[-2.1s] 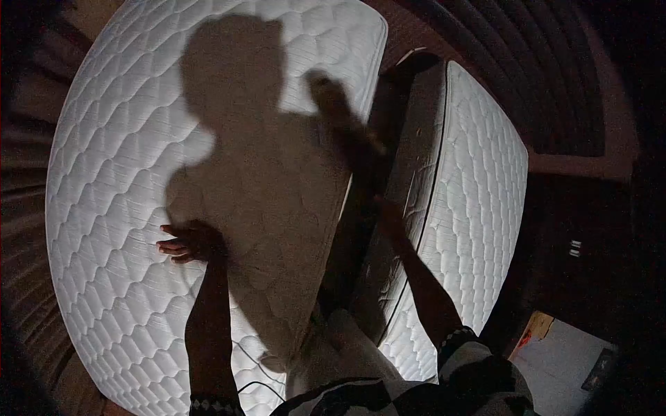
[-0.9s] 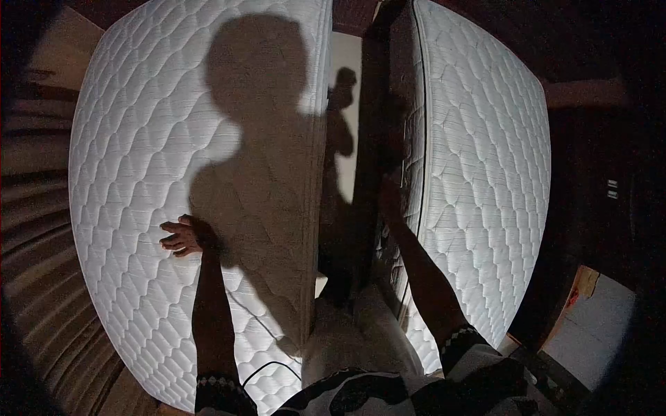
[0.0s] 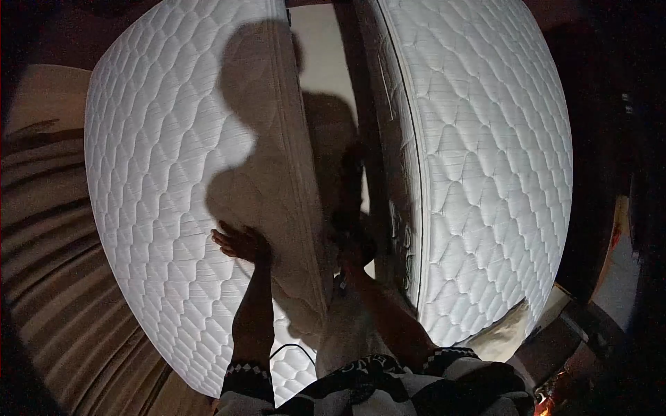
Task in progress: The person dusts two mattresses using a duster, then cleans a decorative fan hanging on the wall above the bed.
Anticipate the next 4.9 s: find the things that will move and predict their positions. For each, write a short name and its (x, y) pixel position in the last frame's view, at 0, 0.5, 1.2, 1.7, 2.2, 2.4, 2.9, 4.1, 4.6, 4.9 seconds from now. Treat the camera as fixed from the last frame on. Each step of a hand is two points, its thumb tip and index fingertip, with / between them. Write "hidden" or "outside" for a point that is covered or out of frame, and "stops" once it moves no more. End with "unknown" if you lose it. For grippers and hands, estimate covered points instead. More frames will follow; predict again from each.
feather duster with green handle: (351, 198) (319, 212) (310, 161) (320, 165) (302, 206) (309, 225) (376, 268) outside (301, 371) (289, 231)
left hand: (242, 224)/(220, 222) (245, 226)/(223, 225) (243, 225)/(222, 224) (242, 224)/(221, 221) (280, 234)/(256, 219) (309, 232)/(311, 217) (367, 258)/(379, 250) (539, 377)/(527, 379) (198, 264)/(246, 272) (258, 221)/(276, 205)
right hand: (337, 243)/(335, 235) (339, 255)/(336, 247) (325, 218)/(322, 212) (325, 206)/(323, 201) (337, 271)/(336, 259) (359, 300)/(358, 284) (406, 350)/(415, 333) outside/(503, 413) (480, 410)/(468, 394) (390, 309)/(390, 285)

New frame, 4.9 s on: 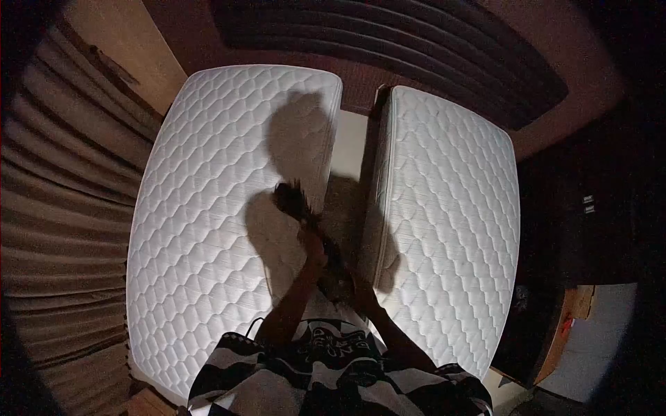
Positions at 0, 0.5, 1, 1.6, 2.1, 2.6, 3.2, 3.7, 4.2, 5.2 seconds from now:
feather duster with green handle: (314, 229) (271, 266) (274, 218) (271, 259) (256, 226) (291, 139) (337, 105) (317, 96) (257, 97) (184, 164)
left hand: (305, 219)/(313, 218) (258, 270)/(259, 261) (248, 296)/(251, 291) (250, 304)/(253, 299) (252, 272)/(255, 270) (219, 225)/(201, 227) (240, 229)/(227, 228) (241, 228)/(229, 228) (242, 230)/(231, 232) (241, 229)/(232, 235)
right hand: (345, 282)/(348, 273) (310, 283)/(309, 275) (311, 246)/(312, 240) (307, 228)/(308, 227) (299, 209)/(297, 203) (313, 173)/(312, 164) (322, 135)/(323, 131) (306, 119)/(306, 120) (268, 116)/(270, 114) (204, 132)/(204, 129)

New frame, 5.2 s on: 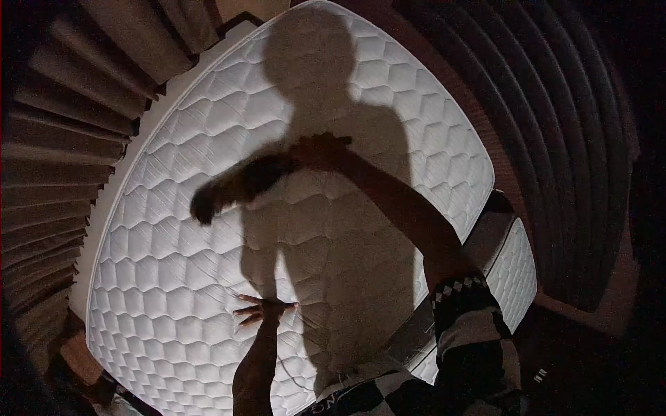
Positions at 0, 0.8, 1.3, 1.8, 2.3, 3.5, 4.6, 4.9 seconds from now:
feather duster with green handle: (245, 182) (353, 60) (305, 117) (279, 270) (267, 391) (336, 388) outside (381, 402)
left hand: (291, 310)/(271, 300) (295, 308)/(268, 293) (287, 303)/(257, 283) (298, 345)/(267, 337) (275, 411)/(239, 404) (268, 400)/(238, 394) (279, 404)/(256, 390) (280, 406)/(255, 391)
right hand: (314, 146)/(313, 134) (321, 72)/(316, 88) (264, 174)/(263, 170) (323, 303)/(320, 292) (315, 384)/(316, 377) (304, 408)/(304, 404) outside outside

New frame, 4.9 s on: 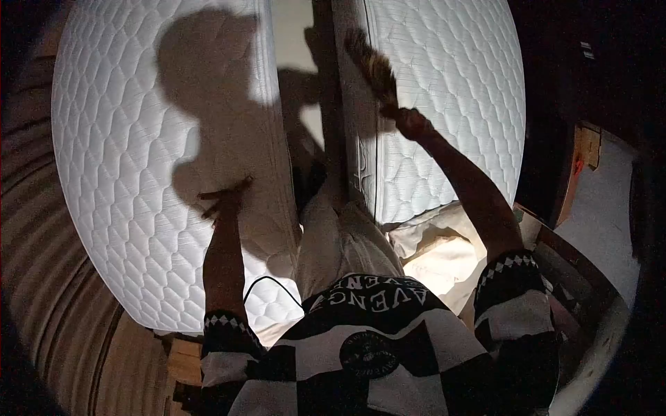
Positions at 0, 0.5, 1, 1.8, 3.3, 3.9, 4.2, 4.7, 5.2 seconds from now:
feather duster with green handle: (377, 75) (378, 150) (381, 127) (452, 202) (411, 140) (382, 137) (347, 138) (411, 164) (402, 188)
left hand: (251, 176)/(218, 182) (253, 177)/(217, 184) (252, 176)/(214, 188) (242, 186)/(215, 201) (304, 200)/(302, 188) (374, 177)/(381, 185) (343, 172)/(350, 180) (366, 192)/(363, 182) (366, 187)/(361, 176)
right hand: (396, 134)/(397, 128) (412, 160)/(413, 156) (393, 182)/(393, 174) (419, 198)/(412, 196) (401, 189)/(401, 186) (383, 216)/(390, 192) (421, 227)/(441, 212) (408, 247)/(422, 227) (414, 250)/(424, 226)

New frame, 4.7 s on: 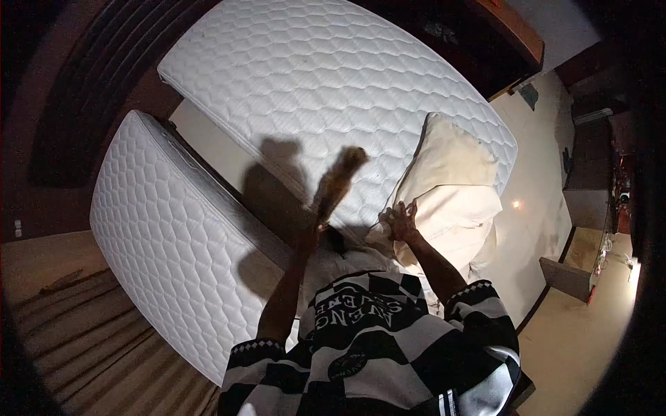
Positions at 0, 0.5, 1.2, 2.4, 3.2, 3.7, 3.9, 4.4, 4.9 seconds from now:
feather duster with green handle: (336, 184) (349, 203) (327, 205) (288, 237) (269, 191) (251, 183) (254, 184) (341, 160) (324, 157)
left hand: (318, 231)/(317, 225) (318, 227)/(316, 222) (344, 244)/(344, 240) (296, 242)/(303, 239) (251, 180)/(266, 180) (221, 170)/(237, 176) (232, 174)/(244, 177) (290, 220)/(285, 214) (285, 262)/(288, 257)
right hand: (387, 239)/(385, 215) (394, 237)/(383, 213) (389, 247)/(381, 220) (333, 247)/(329, 243) (336, 237)/(335, 246) (328, 225)/(327, 229) (335, 225)/(334, 242) (375, 193)/(373, 199) (349, 206)/(348, 200)

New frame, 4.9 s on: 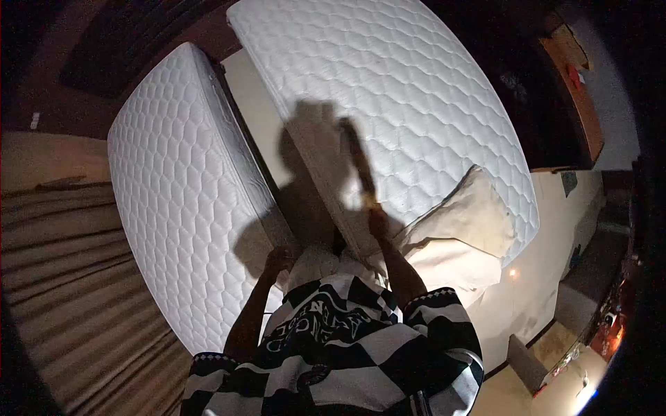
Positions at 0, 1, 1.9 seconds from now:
feather duster with green handle: (360, 163) (224, 226) (197, 149)
left hand: (285, 252)/(289, 248) (272, 253)/(275, 249) (232, 216)/(231, 213)
right hand: (364, 220)/(366, 213) (258, 209)/(255, 207) (228, 149)/(227, 148)

